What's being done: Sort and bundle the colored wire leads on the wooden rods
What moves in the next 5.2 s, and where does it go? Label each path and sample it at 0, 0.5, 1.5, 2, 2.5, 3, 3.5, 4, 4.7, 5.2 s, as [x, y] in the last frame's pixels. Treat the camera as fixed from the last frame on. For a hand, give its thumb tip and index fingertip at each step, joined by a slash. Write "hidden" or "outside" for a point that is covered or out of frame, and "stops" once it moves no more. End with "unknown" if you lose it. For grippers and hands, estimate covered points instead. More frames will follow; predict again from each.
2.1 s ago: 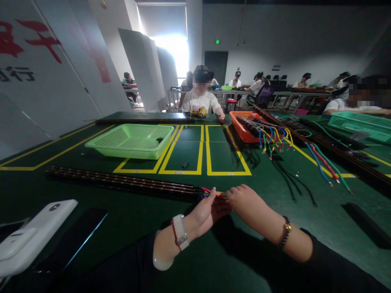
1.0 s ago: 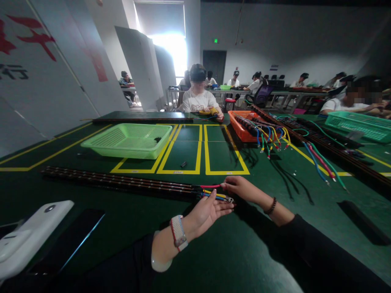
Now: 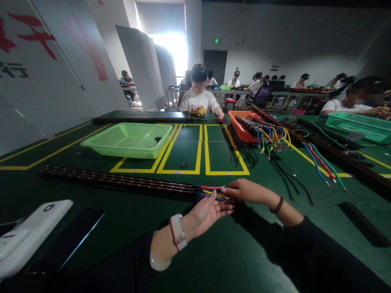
left hand: [212, 186]/[228, 198] [212, 186]/[227, 199] [216, 190]/[226, 196] [217, 190]/[226, 197] [216, 189]/[226, 197] [223, 196]/[229, 210] [224, 197]/[230, 210] [223, 198]/[230, 209] [218, 190]/[226, 194] [216, 189]/[221, 195]
right hand: [222, 190]/[232, 199] [223, 192]/[231, 201] [225, 189]/[236, 195] [224, 197]/[232, 199] [226, 191]/[233, 196] [225, 197]/[232, 202] [220, 187]/[224, 180] [214, 194]/[214, 186] [218, 191]/[221, 193] [218, 198]/[219, 196]

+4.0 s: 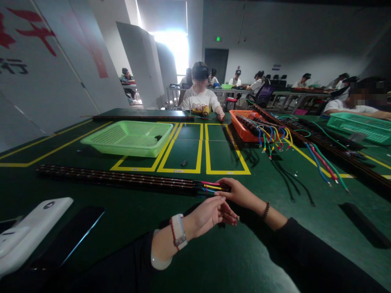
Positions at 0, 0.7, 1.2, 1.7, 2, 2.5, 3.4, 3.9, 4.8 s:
left hand: [225, 198]/[232, 209] [220, 190]/[228, 194] [217, 188]/[222, 194] [217, 190]/[222, 195] [217, 188]/[224, 196] [217, 187]/[225, 194] [215, 185]/[228, 196] [215, 186]/[230, 201] [218, 188]/[229, 197]
right hand: [216, 193]/[216, 185] [219, 191]/[222, 193] [219, 197]/[220, 195] [220, 198]/[222, 194] [224, 199]/[227, 197] [227, 200]/[227, 200] [220, 183]/[228, 189] [219, 178]/[224, 184] [224, 200]/[235, 206]

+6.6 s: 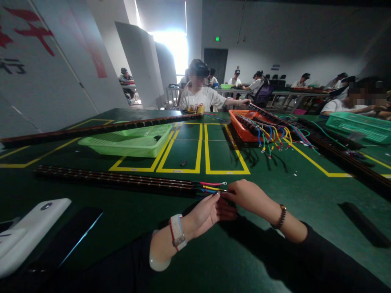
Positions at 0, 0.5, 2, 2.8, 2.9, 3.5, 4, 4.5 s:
long dark rod with short colored wire leads: [131, 180] [131, 180] [120, 173] [117, 169] [122, 167] [136, 169] [143, 172] [171, 162]
left hand: [221, 192]/[230, 200] [226, 197]/[231, 218] [223, 196]/[226, 215] [222, 196]/[227, 199] [220, 195]/[221, 188] [215, 188]/[216, 185] [212, 187]/[215, 184] [213, 191]/[211, 182]
right hand: [224, 193]/[233, 198] [225, 196]/[231, 201] [209, 191]/[209, 187] [213, 178]/[218, 179] [220, 175]/[224, 176] [184, 174]/[189, 154] [170, 188]/[167, 170] [192, 179]/[185, 155]

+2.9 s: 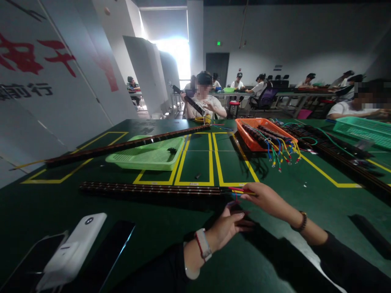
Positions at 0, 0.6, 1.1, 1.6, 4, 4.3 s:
long dark rod with short colored wire leads: [160, 190] [172, 193] [173, 192] [199, 185] [290, 120] hidden
left hand: [243, 214]/[242, 207] [238, 208]/[236, 204] [234, 206]/[235, 201] [236, 210]/[231, 199] [239, 206]/[246, 205] [238, 205]/[245, 206]
right hand: [241, 195]/[242, 194] [212, 197]/[212, 176] [195, 205]/[191, 188] [215, 198]/[207, 175] [280, 119]/[303, 118] unknown

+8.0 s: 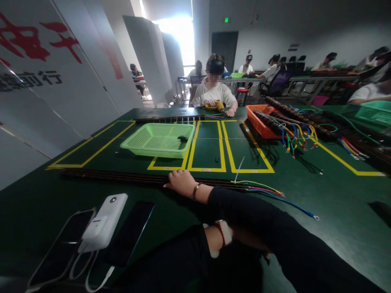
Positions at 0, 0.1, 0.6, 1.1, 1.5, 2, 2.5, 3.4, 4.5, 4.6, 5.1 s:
long dark rod with colored leads and white zip tie: [158, 179] [157, 179] [165, 181] [168, 187] [175, 189] [193, 195] [193, 195] [198, 195] [205, 194] stops
left hand: [276, 251]/[284, 249] [276, 252]/[286, 257] [284, 240]/[287, 250] [292, 240]/[291, 249] [287, 227]/[288, 236] [269, 210]/[275, 209] [255, 194]/[257, 197] [259, 198]/[262, 201] [261, 197]/[264, 200] [261, 198]/[264, 201] [263, 197]/[268, 201]
right hand: [162, 190]/[173, 179] [167, 190]/[175, 180] [257, 183]/[257, 178] [252, 198]/[254, 198] [252, 202]/[250, 201] [251, 201]/[253, 202] [253, 206]/[249, 201] [266, 210]/[265, 209] [265, 198]/[270, 198] [267, 207]/[270, 204] [269, 200]/[271, 202]

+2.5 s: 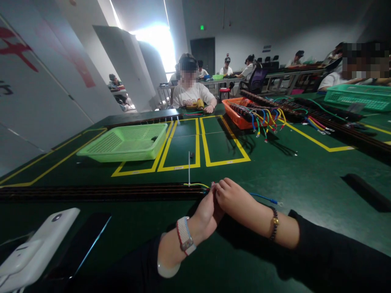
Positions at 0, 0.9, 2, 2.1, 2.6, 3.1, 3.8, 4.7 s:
left hand: [217, 184]/[220, 187] [222, 187]/[226, 190] [223, 186]/[228, 189] [223, 187]/[228, 190] [224, 186]/[231, 190] [221, 185]/[227, 196] [222, 185]/[228, 194] [231, 192]/[238, 207]
right hand: [219, 199]/[216, 194] [230, 201]/[231, 199] [227, 186]/[236, 186] [230, 196]/[236, 193] [232, 189]/[238, 191] [229, 186]/[236, 187] [233, 211]/[223, 193] [239, 192]/[231, 190]

